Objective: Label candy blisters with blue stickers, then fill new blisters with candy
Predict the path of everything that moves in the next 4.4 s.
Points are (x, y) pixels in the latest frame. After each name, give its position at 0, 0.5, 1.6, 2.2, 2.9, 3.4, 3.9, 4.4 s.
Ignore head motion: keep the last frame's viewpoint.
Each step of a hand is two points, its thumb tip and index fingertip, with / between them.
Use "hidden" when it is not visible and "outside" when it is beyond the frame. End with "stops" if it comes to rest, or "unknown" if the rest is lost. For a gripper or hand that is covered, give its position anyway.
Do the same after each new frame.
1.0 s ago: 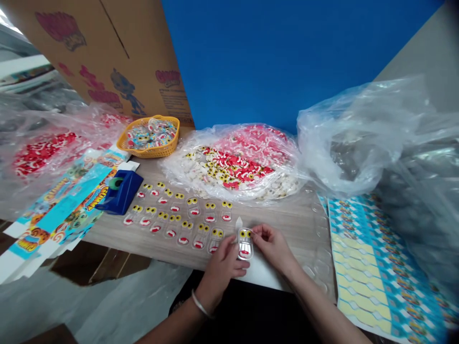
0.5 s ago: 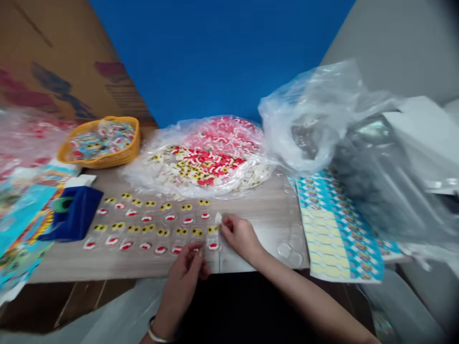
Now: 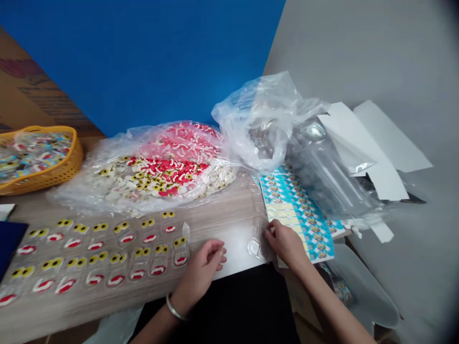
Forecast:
clear plastic blister tray: (266, 242) (193, 226) (150, 208) (145, 210) (145, 210) (143, 209) (143, 208) (154, 216)
yellow eyes candy: hidden hidden hidden (159, 190) (151, 199) (146, 204) (145, 203) (161, 207)
red and white mouth candy: hidden hidden hidden hidden hidden (161, 191) (156, 193) (161, 222)
left hand: (224, 250)/(223, 246) (194, 216)/(198, 211) (149, 200)/(154, 200) (144, 199)/(154, 200) (145, 197)/(153, 197) (133, 201)/(150, 200) (134, 203)/(148, 199) (158, 208)/(165, 204)
right hand: (269, 230)/(269, 229) (204, 225)/(201, 225) (177, 189)/(177, 190) (164, 190)/(161, 192) (153, 201)/(150, 202) (159, 192)/(158, 195) (161, 195)/(159, 198) (170, 219)/(167, 224)

